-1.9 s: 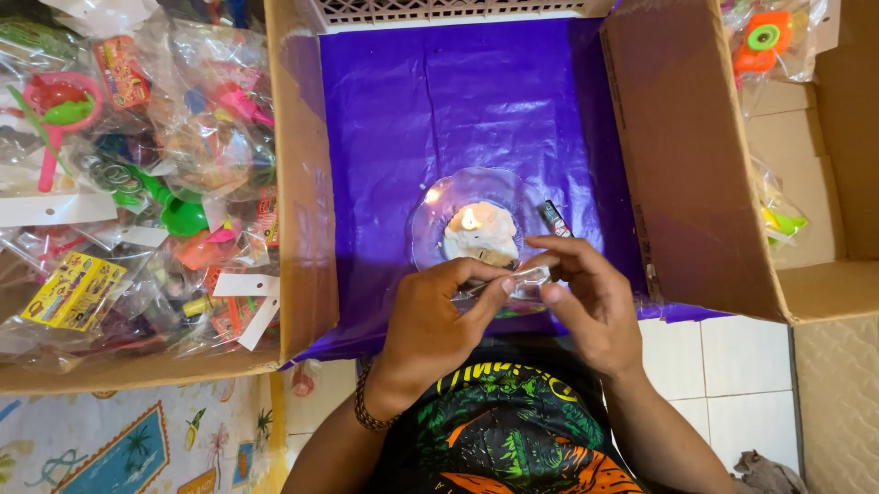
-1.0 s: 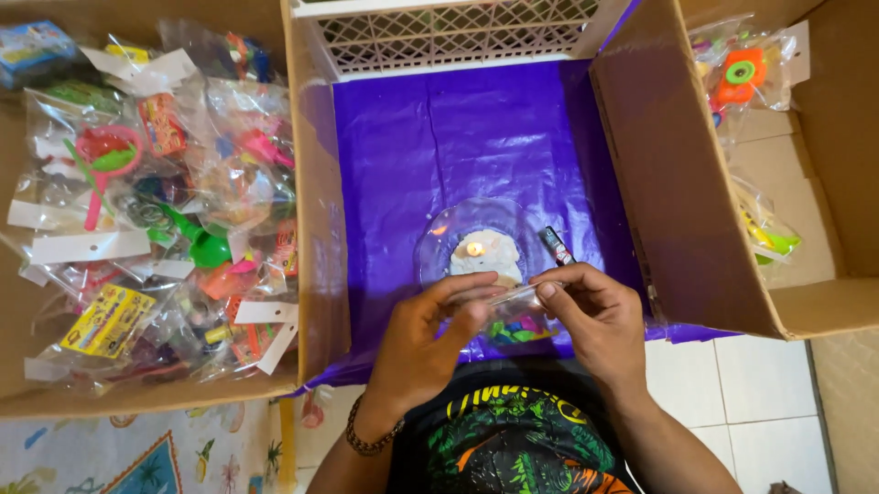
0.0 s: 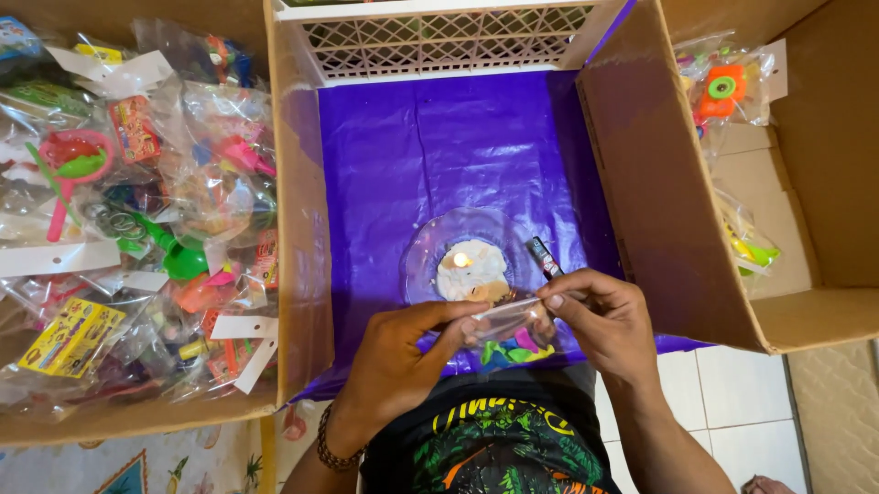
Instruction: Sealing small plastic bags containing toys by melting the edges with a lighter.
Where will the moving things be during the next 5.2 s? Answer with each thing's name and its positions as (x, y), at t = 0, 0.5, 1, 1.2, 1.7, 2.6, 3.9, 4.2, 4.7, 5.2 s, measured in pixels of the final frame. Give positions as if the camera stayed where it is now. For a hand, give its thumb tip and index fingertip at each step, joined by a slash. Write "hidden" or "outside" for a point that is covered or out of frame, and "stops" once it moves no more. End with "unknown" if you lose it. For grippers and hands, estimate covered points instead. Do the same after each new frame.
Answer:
small clear plastic bag of colorful toys: (512, 333) (512, 326) (495, 329) (492, 321) (500, 325) (509, 320) (513, 329) (504, 336) (500, 334) (490, 328)
left hand: (466, 327)/(484, 302) (461, 324)/(482, 312) (457, 332)/(468, 305) (490, 334)/(486, 302) (495, 314)/(491, 301) (492, 316)/(492, 312) (483, 340)/(477, 339) (495, 324)/(488, 319) (494, 318)/(492, 325) (480, 309)/(478, 318)
right hand: (548, 298)/(545, 292) (554, 293)/(544, 294) (524, 304)/(530, 296) (510, 310)/(517, 303) (514, 311)/(509, 306) (527, 289)/(515, 290) (524, 285)/(515, 292) (503, 299)/(499, 308) (510, 299)/(506, 303) (493, 283)/(492, 294)

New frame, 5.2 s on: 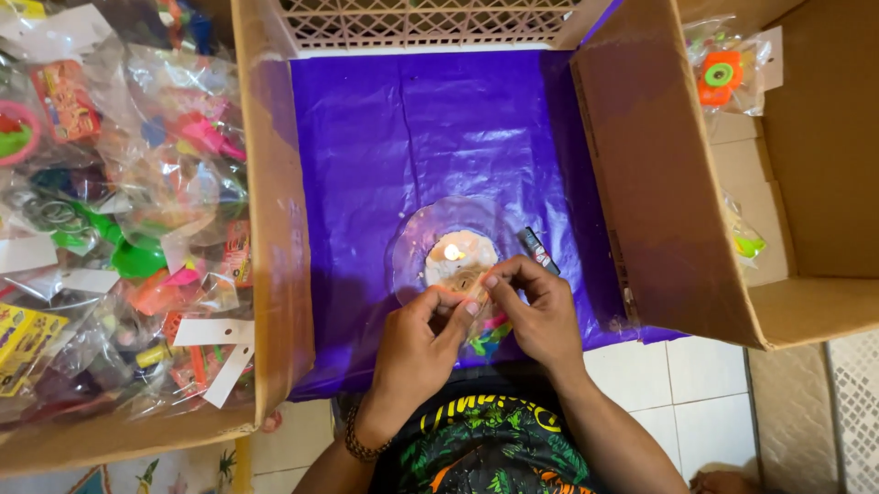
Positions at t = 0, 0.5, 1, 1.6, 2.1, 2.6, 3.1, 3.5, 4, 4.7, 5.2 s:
small clear plastic bag of colorful toys: (485, 324) (491, 322) (482, 319) (475, 318) (474, 318) (474, 322) (477, 312) (476, 303) (472, 313) stops
left hand: (474, 305)/(472, 313) (469, 319)/(462, 331) (461, 333)/(451, 319) (470, 294)/(464, 297) (465, 288)/(459, 301) (463, 291)/(460, 298) (462, 287)/(463, 298) (456, 276)/(463, 295) (449, 285)/(457, 297) (455, 283)/(463, 301) (449, 285)/(459, 309)
right hand: (488, 276)/(486, 287) (494, 272)/(493, 276) (487, 269)/(486, 272) (481, 274)/(474, 279) (474, 271)/(475, 280) (469, 269)/(474, 277) (474, 260)/(479, 264) (479, 253)/(478, 251) (474, 263)/(474, 264) (479, 261)/(475, 260) (473, 269)/(472, 269)

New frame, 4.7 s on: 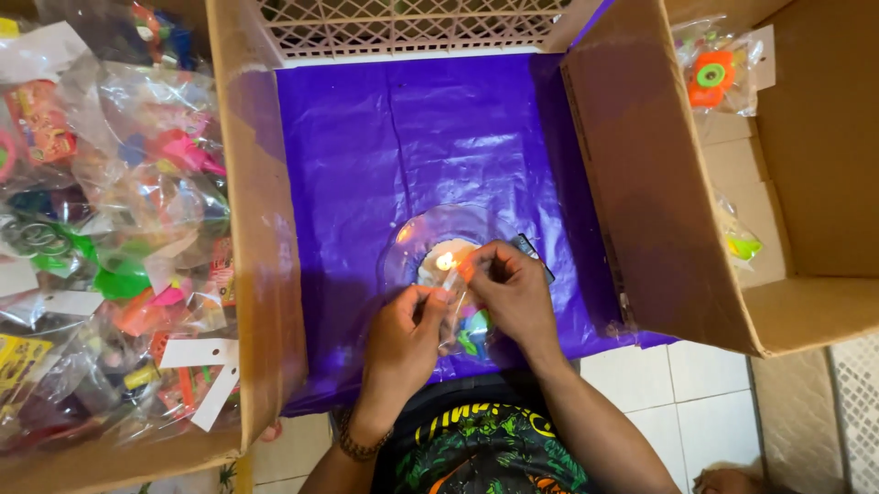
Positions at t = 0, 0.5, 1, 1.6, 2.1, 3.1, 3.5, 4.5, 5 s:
small clear plastic bag of colorful toys: (466, 322) (464, 324) (483, 349) (473, 344) (460, 313) (460, 297) (469, 310) (471, 303) (458, 316)
left hand: (444, 295)/(453, 311) (438, 297)/(449, 320) (464, 320)/(458, 335) (454, 321)/(450, 334) (436, 303)/(440, 313) (424, 289)/(435, 307) (435, 300)/(443, 316) (434, 293)/(441, 312) (417, 311)/(424, 322)
right hand: (469, 270)/(465, 270) (462, 279)/(461, 279) (465, 300)/(478, 279) (473, 297)/(472, 300) (463, 267)/(470, 268) (461, 241)/(467, 254) (460, 271)/(464, 246) (480, 260)/(482, 256) (468, 273)/(467, 268)

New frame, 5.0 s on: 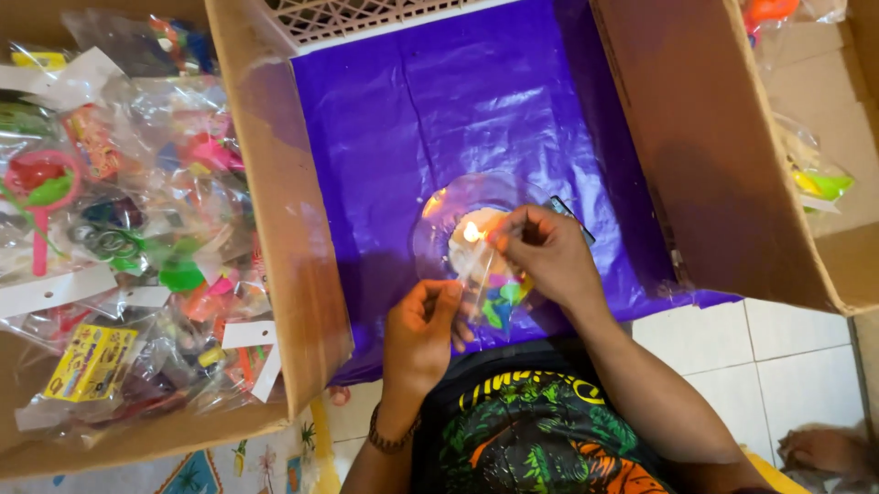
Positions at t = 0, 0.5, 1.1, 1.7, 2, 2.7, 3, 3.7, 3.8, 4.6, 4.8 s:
small clear plastic bag of colorful toys: (494, 287) (505, 290) (521, 289) (485, 285) (463, 283) (477, 306) (469, 296) (454, 274) (454, 273) (459, 277) (455, 266)
left hand: (452, 285)/(461, 295) (472, 279)/(480, 285) (481, 291)/(488, 299) (445, 275)/(450, 281) (432, 244)/(437, 236) (466, 248)/(446, 245) (449, 240)/(429, 235) (427, 223)/(411, 215) (426, 226)/(411, 218) (430, 219)/(417, 213) (425, 217)/(414, 206)
right hand: (501, 243)/(500, 238) (488, 261)/(494, 209) (521, 226)/(519, 211) (498, 235)/(500, 242) (497, 264)/(501, 277) (510, 302)/(518, 319) (504, 291)/(513, 305) (492, 269)/(502, 281) (490, 272)/(498, 284) (489, 266)/(499, 277) (489, 257)/(496, 266)

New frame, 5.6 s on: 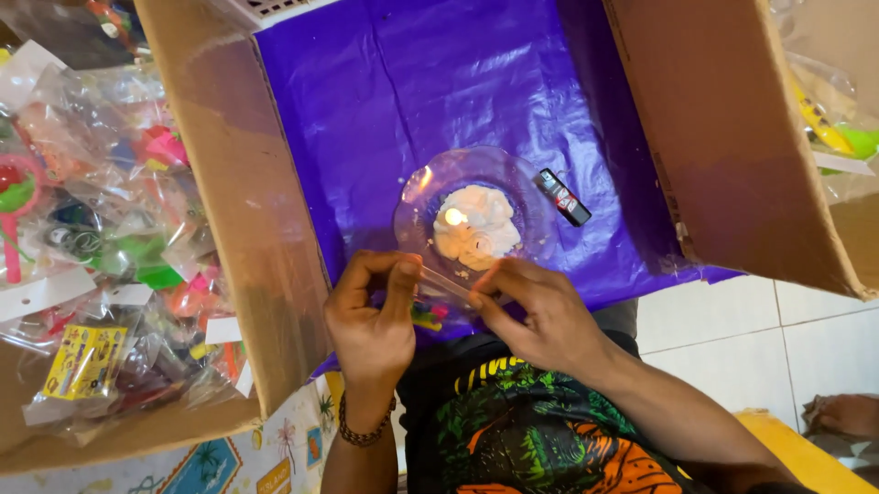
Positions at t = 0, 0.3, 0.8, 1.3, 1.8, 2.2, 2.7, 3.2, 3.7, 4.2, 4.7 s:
small clear plastic bag of colorful toys: (438, 302) (450, 301) (465, 290) (454, 266) (455, 272) (457, 308) (461, 332) (456, 315) (464, 289) (467, 301) (461, 301)
left hand: (411, 254)/(415, 264) (427, 244)/(426, 247) (447, 243)/(442, 247) (422, 220)/(420, 222) (410, 232)/(411, 230) (425, 267)/(428, 266) (448, 287)/(454, 293) (453, 266)/(452, 260) (445, 237)/(433, 236) (444, 257)/(439, 245) (461, 279)/(445, 267)
right hand: (472, 294)/(476, 308) (481, 289)/(481, 291) (501, 269)/(502, 288) (485, 241)/(488, 248) (490, 246)/(496, 256) (497, 279)/(496, 281) (486, 319)/(483, 332) (474, 288)/(478, 278) (483, 252)/(488, 265) (484, 267)/(490, 279) (485, 260)/(470, 238)

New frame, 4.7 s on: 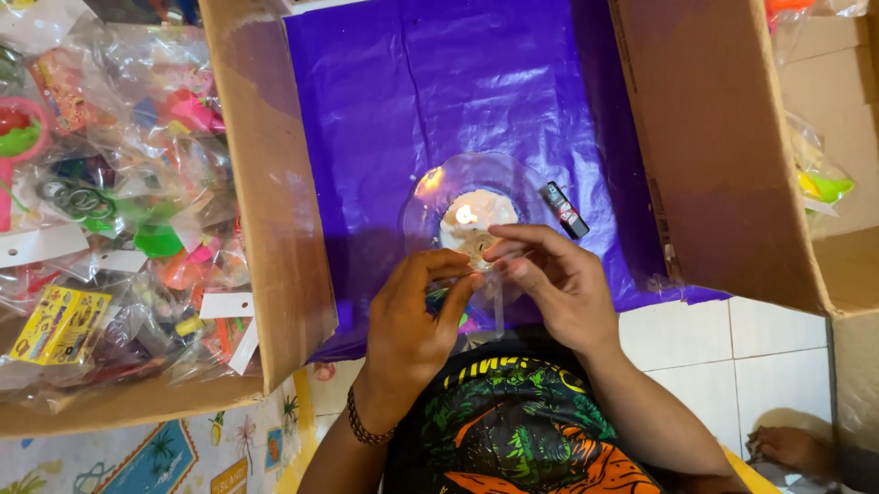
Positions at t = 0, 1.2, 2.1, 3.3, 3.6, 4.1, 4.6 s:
small clear plastic bag of colorful toys: (475, 295) (484, 274) (482, 280) (483, 278) (494, 257) (484, 261) (484, 291)
left hand: (477, 275)/(462, 261) (452, 251)/(459, 253) (448, 301)/(457, 314) (446, 298)/(460, 309) (457, 271)/(470, 283) (438, 274)/(453, 287) (457, 289)/(457, 283)
right hand: (504, 257)/(489, 236) (515, 247)/(515, 250) (481, 227)/(480, 232) (480, 224)/(486, 228) (491, 198)/(494, 200) (489, 207)/(491, 209) (505, 265)/(507, 269)

